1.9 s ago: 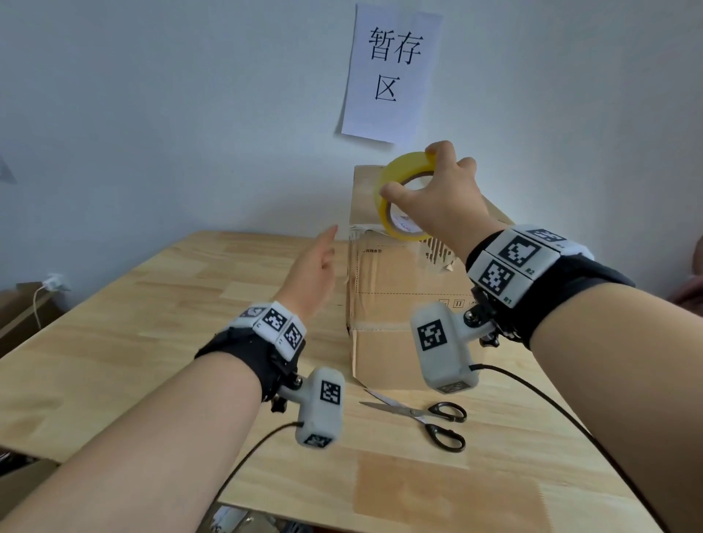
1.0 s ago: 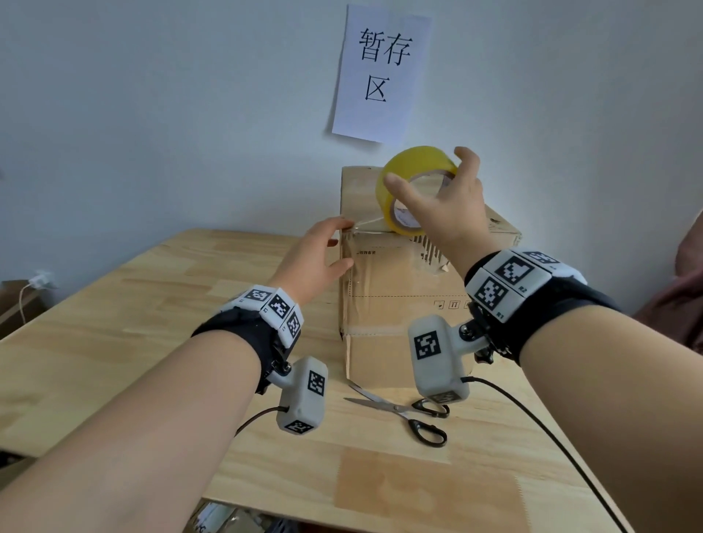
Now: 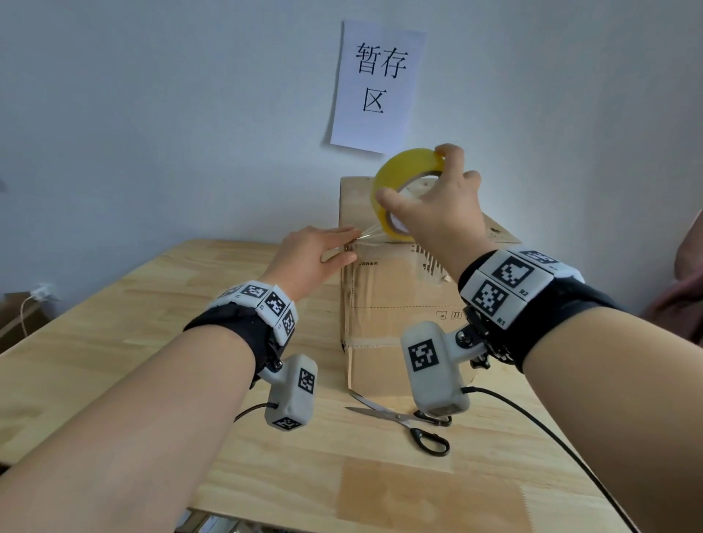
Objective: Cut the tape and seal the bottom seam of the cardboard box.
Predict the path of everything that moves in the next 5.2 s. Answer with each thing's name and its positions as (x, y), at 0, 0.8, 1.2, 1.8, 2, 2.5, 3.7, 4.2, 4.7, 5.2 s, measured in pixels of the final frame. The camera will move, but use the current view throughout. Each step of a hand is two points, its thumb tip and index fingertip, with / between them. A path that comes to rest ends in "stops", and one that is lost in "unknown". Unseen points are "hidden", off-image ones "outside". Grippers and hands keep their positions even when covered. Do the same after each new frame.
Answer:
yellow tape roll: (410, 193) (414, 204) (417, 204) (475, 205) (472, 194) (465, 199) (457, 204) (450, 205) (475, 200) (481, 204)
cardboard box: (406, 286) (407, 287) (408, 287) (412, 285) (412, 286) (408, 284) (423, 286) stops
left hand: (356, 253)/(360, 232) (363, 254)/(369, 248) (369, 252)/(369, 230) (370, 251)/(373, 233) (370, 251)/(377, 231) (368, 252)/(372, 234) (370, 249)/(383, 228) (401, 272)/(401, 226) (408, 272)/(402, 223) (437, 278)/(429, 228)
right hand: (380, 189)/(432, 152) (387, 194)/(434, 171) (389, 186)/(443, 167) (440, 211)/(499, 159) (440, 191)/(498, 155) (433, 186)/(498, 160) (428, 179)/(470, 156) (430, 167)/(468, 163) (447, 181)/(482, 155) (446, 189)/(507, 158)

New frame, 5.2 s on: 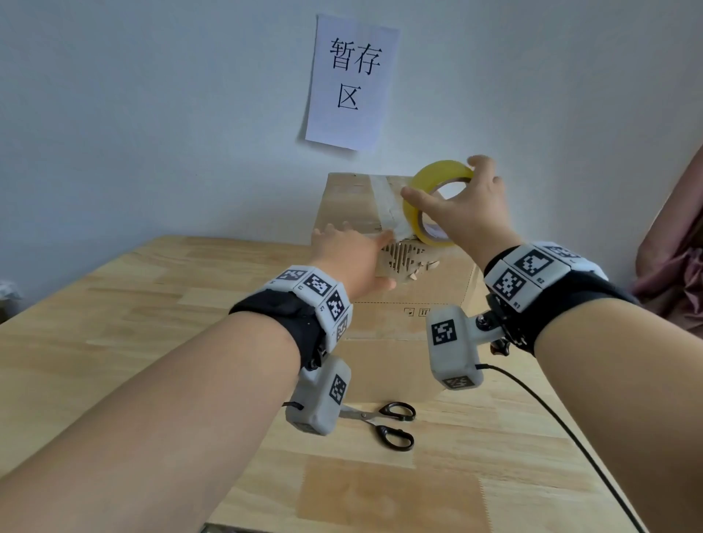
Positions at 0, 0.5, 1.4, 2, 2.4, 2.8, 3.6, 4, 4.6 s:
yellow tape roll: (440, 203) (439, 204) (399, 200) (392, 200) (391, 199) (445, 205) (431, 207) (427, 207) (435, 205)
cardboard box: (391, 286) (390, 287) (358, 275) (357, 274) (353, 272) (357, 272) (358, 276) stops
left hand: (398, 276)/(392, 227) (348, 255)/(347, 227) (297, 251)/(293, 220) (354, 252)/(351, 235) (348, 252)/(350, 228) (352, 252)/(355, 227) (388, 283)/(386, 225) (338, 254)/(331, 222) (392, 258)/(391, 223)
right hand: (405, 188)/(466, 159) (407, 189)/(463, 164) (423, 206)/(425, 209) (384, 172)/(406, 159) (365, 164)/(410, 166) (410, 198)/(453, 171) (410, 183)/(434, 160) (405, 185)/(429, 158) (416, 169)/(450, 148)

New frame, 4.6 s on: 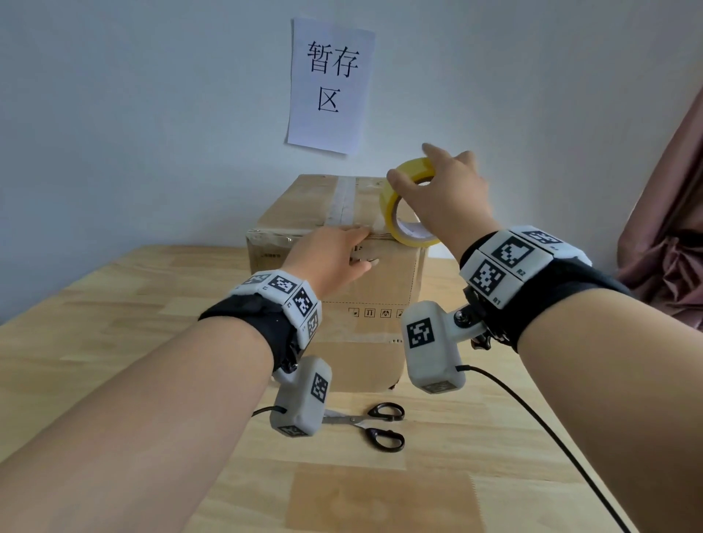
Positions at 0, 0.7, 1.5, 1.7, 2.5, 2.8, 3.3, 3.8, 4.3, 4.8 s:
yellow tape roll: (414, 202) (426, 203) (437, 212) (435, 212) (480, 245) (480, 225) (496, 245) (494, 263) (460, 287) (460, 287)
left hand: (373, 257)/(372, 222) (363, 255)/(371, 228) (384, 254)/(375, 232) (385, 260)/(380, 226) (376, 259)/(380, 235) (375, 258)/(381, 234) (413, 281)/(416, 231) (420, 274)/(424, 225) (394, 268)/(386, 242) (296, 260)/(293, 227)
right hand: (392, 167)/(426, 145) (395, 176)/(455, 175) (419, 165)/(470, 187) (414, 169)/(466, 186) (447, 208)/(504, 216) (443, 195)/(501, 190) (459, 215)/(515, 211) (457, 233)/(503, 237) (430, 238)/(414, 215) (390, 254)/(395, 238)

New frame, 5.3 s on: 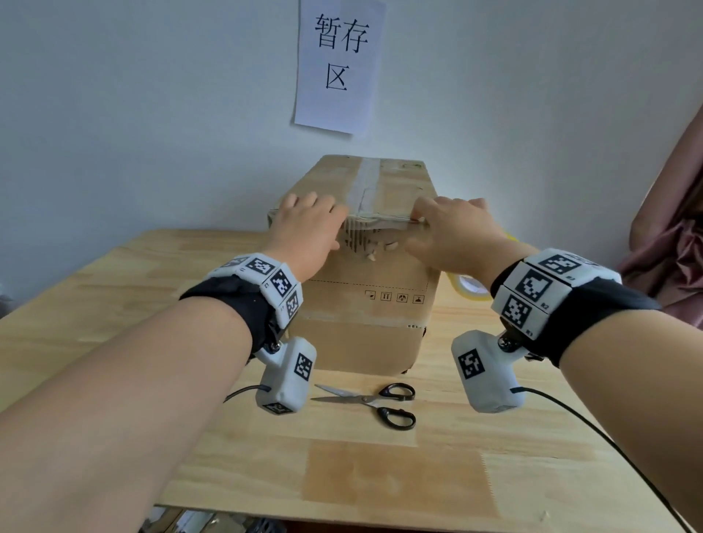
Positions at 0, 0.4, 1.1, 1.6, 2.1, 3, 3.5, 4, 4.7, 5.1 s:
yellow tape roll: (478, 273) (478, 273) (482, 272) (401, 255) (394, 279) (401, 281) (393, 282) (393, 282) (393, 282) (318, 285)
cardboard box: (359, 264) (396, 259) (392, 259) (377, 246) (384, 244) (386, 243) (386, 246) (414, 253) (447, 256) (450, 257)
left hand: (341, 240)/(341, 210) (339, 224)/(350, 205) (414, 250)/(417, 208) (334, 226)/(367, 198) (370, 214)/(375, 205) (383, 211)/(370, 213) (382, 212)/(373, 214) (342, 217)/(341, 213) (301, 223)/(287, 234) (321, 249)/(316, 260)
right hand: (406, 230)/(415, 219) (428, 220)/(430, 227) (440, 260)/(429, 214) (381, 227)/(391, 220) (374, 243)/(385, 242) (372, 246)/(386, 233) (402, 218)/(391, 199) (366, 217)/(362, 199) (311, 221)/(319, 217) (311, 225)/(319, 221)

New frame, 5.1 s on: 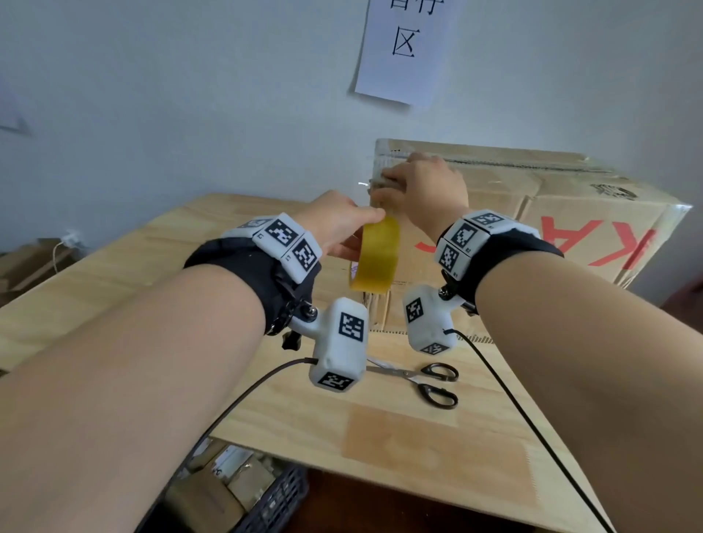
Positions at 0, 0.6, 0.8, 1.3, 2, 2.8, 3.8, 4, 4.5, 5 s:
yellow tape roll: (375, 253) (366, 285) (367, 282) (369, 283) (387, 285) (386, 287) (362, 285) (368, 287) (357, 284) (353, 288)
black-handled scissors: (409, 375) (409, 375) (409, 375) (409, 375) (408, 375) (419, 358) (454, 269) (437, 260) (416, 249) (417, 248)
left hand: (385, 214)/(378, 226) (369, 243)/(365, 255) (370, 246)/(368, 254) (369, 229)/(365, 248) (362, 254)/(359, 260) (373, 264)/(359, 262) (370, 247)/(355, 239) (353, 241)/(358, 244) stops
right hand: (375, 189)/(382, 187) (373, 198)/(390, 174) (371, 220)/(394, 178) (389, 184)/(386, 171) (439, 379)/(444, 378) (439, 367)/(428, 346) (439, 290)/(452, 278) (430, 280)/(441, 274) (409, 266)/(426, 268) (411, 271)/(417, 258)

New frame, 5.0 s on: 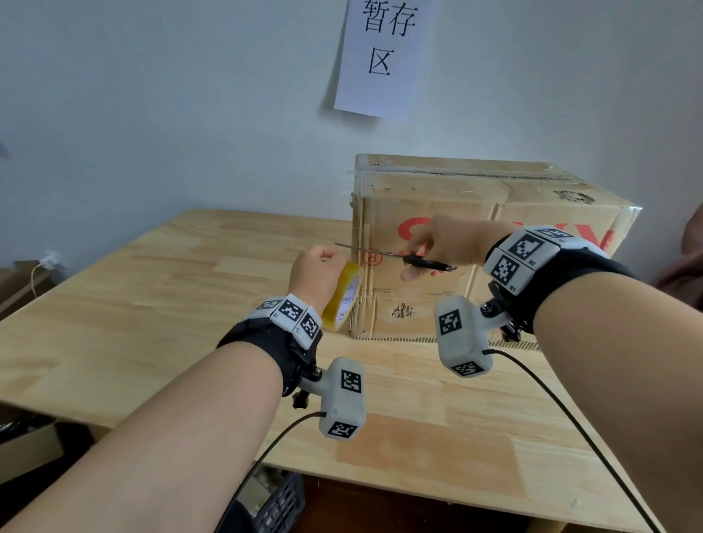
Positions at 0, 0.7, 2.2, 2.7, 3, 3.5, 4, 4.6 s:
yellow tape roll: (341, 296) (229, 328) (230, 333) hidden hidden hidden hidden hidden
cardboard box: (484, 248) (484, 248) (491, 246) (483, 248) (461, 249) (448, 248) (404, 256) (434, 261)
black-handled scissors: (399, 256) (310, 332) (297, 347) (297, 347) (297, 347) (297, 347) (297, 347) hidden
left hand: (339, 251)/(339, 252) (261, 317)/(254, 306) (376, 303)/(387, 265) (358, 244)/(363, 221) (386, 225)/(400, 162) (401, 215)/(426, 180) (426, 234)/(428, 192) (380, 224)/(379, 196)
right hand: (394, 277)/(400, 265) (299, 350)/(328, 347) (369, 259)/(419, 196) (388, 255)/(421, 198) (422, 272)/(448, 209) (432, 239)/(460, 206) (468, 231)/(466, 206) (403, 218)/(395, 188)

